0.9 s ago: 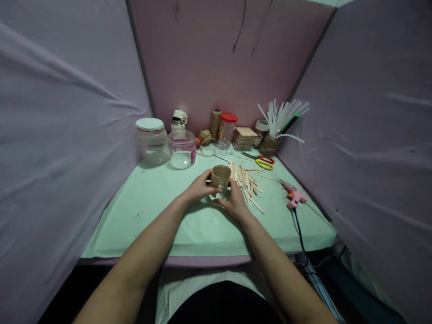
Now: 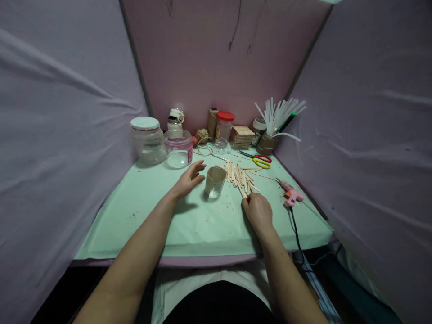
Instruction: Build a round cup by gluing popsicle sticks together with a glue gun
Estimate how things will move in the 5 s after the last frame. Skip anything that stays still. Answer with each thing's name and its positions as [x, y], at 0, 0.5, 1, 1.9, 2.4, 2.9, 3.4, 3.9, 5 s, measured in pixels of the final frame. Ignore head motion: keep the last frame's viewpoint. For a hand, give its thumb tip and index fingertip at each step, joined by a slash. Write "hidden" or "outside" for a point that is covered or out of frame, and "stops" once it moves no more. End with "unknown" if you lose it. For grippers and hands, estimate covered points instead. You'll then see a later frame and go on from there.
pink hot glue gun: [291, 195] [291, 195] [291, 195] [292, 193] [305, 186] [263, 212] [250, 213] stops
wooden popsicle stick: [242, 192] [238, 189] [223, 194] [221, 200] [221, 199] [215, 196] stops
left hand: [205, 175]/[204, 161] [218, 191]/[218, 190] [224, 196]/[226, 193] [224, 201]/[223, 197] [222, 200]/[222, 196] [217, 195]/[217, 193] stops
right hand: [247, 198]/[247, 202] [241, 198]/[240, 206] [228, 203]/[228, 212] [284, 196]/[288, 204] [293, 192]/[292, 193] [252, 220]/[244, 218] [242, 221]/[235, 216] [242, 221]/[235, 215] [240, 221]/[235, 224]

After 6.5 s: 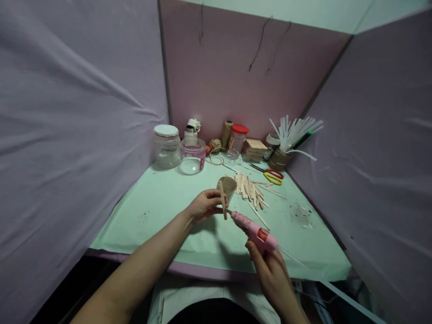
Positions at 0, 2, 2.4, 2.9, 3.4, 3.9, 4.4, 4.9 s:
pink hot glue gun: [257, 232] [312, 219] stops
wooden popsicle stick: [223, 201] [223, 201] [231, 211] [243, 207] [229, 200] [226, 203] stops
left hand: [226, 199]/[225, 197] [227, 200]/[225, 198] [235, 212]/[233, 209] [232, 212]/[234, 210] [222, 187]/[227, 191] [226, 194]/[229, 196] stops
right hand: [247, 241]/[241, 230] [304, 218]/[308, 220] [242, 197]/[240, 196] [246, 197]/[244, 203] [237, 196]/[233, 196] [233, 199]/[230, 200] stops

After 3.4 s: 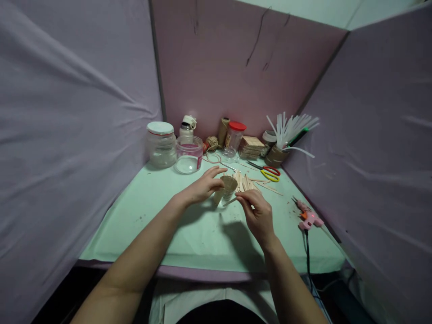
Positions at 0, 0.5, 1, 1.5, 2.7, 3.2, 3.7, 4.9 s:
left hand: [222, 187]/[226, 191] [226, 194]/[229, 196] [226, 192]/[229, 195] [225, 193]/[229, 196] [226, 192]/[229, 196] [227, 192]/[230, 195] [229, 196]/[230, 196] [231, 202]/[229, 184]
right hand: [239, 197]/[234, 197] [234, 199]/[231, 200] [232, 200]/[229, 199] [230, 200]/[229, 200] [233, 196]/[228, 189] [233, 194]/[228, 187] [234, 195]/[228, 187] [222, 205]/[229, 187]

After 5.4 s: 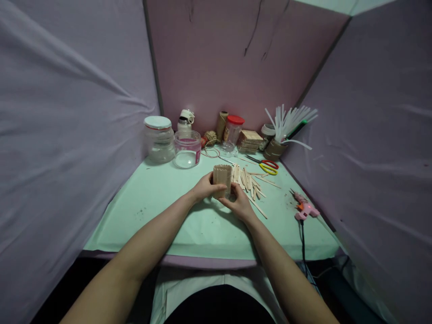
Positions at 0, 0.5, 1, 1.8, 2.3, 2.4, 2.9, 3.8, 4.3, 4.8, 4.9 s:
wooden popsicle stick: [259, 209] [259, 209] [259, 209] [259, 209] [259, 209] [259, 209] [256, 207] [253, 204] [243, 195] [232, 193] [230, 195]
left hand: [227, 187]/[224, 175] [227, 186]/[224, 175] [223, 178]/[221, 171] [228, 190]/[225, 175] [229, 191]/[226, 174] [229, 191]/[226, 175] [223, 196]/[225, 176] [204, 167]/[201, 163] [229, 199]/[230, 195] [229, 192]/[230, 188] [231, 194]/[231, 193]
right hand: [219, 199]/[225, 184] [219, 199]/[225, 184] [218, 202]/[224, 184] [222, 197]/[228, 183] [220, 199]/[229, 183] [219, 201]/[228, 183] [244, 185]/[251, 180] [261, 210]/[262, 214] [246, 203]/[245, 202] [235, 208]/[234, 203] [234, 209]/[232, 204]

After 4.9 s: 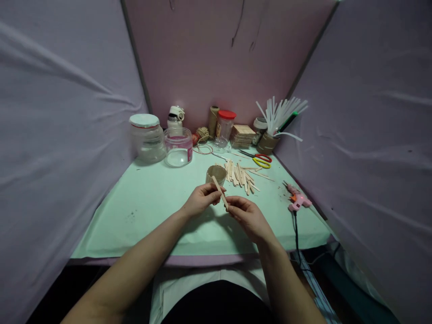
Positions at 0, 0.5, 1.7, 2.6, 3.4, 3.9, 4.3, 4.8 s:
pink hot glue gun: [298, 200] [298, 200] [298, 198] [285, 208] [250, 211] stops
wooden popsicle stick: [221, 192] [218, 191] [235, 213] [218, 197] [217, 196] stops
left hand: [222, 191]/[224, 190] [219, 189]/[219, 189] [234, 223]/[234, 219] [220, 201]/[220, 197] [219, 200]/[220, 196] [220, 200]/[220, 196] [220, 200]/[220, 196] [219, 197]/[219, 193]
right hand: [226, 205]/[224, 200] [231, 202]/[228, 207] [291, 200]/[295, 208] [271, 216]/[260, 211] [243, 219]/[236, 215] stops

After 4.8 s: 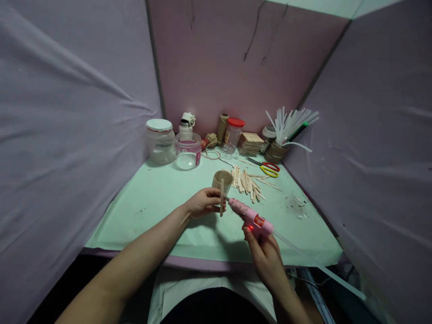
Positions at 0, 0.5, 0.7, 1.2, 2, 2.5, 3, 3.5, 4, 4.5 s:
pink hot glue gun: [252, 219] [251, 220] [250, 221] [249, 223] [250, 226] [302, 207] [294, 204] [297, 214] stops
wooden popsicle stick: [222, 197] [220, 195] [220, 194] [219, 192] [217, 191] [218, 192] [224, 197] [227, 207] [230, 197] [218, 198]
left hand: [225, 202]/[225, 198] [224, 199]/[223, 196] [224, 198]/[222, 194] [222, 196]/[221, 192] [221, 194]/[219, 191] [222, 195]/[220, 192] [227, 202]/[225, 198] [232, 210]/[231, 207] [214, 182]/[216, 184] [217, 187]/[226, 182]
right hand: [245, 227]/[239, 219] [242, 229]/[238, 216] [242, 230]/[237, 217] [241, 232]/[237, 222] [245, 237]/[239, 224] [294, 203]/[294, 208] [288, 206]/[289, 206] [233, 194]/[233, 196] [239, 190]/[234, 189] [225, 193]/[221, 191]

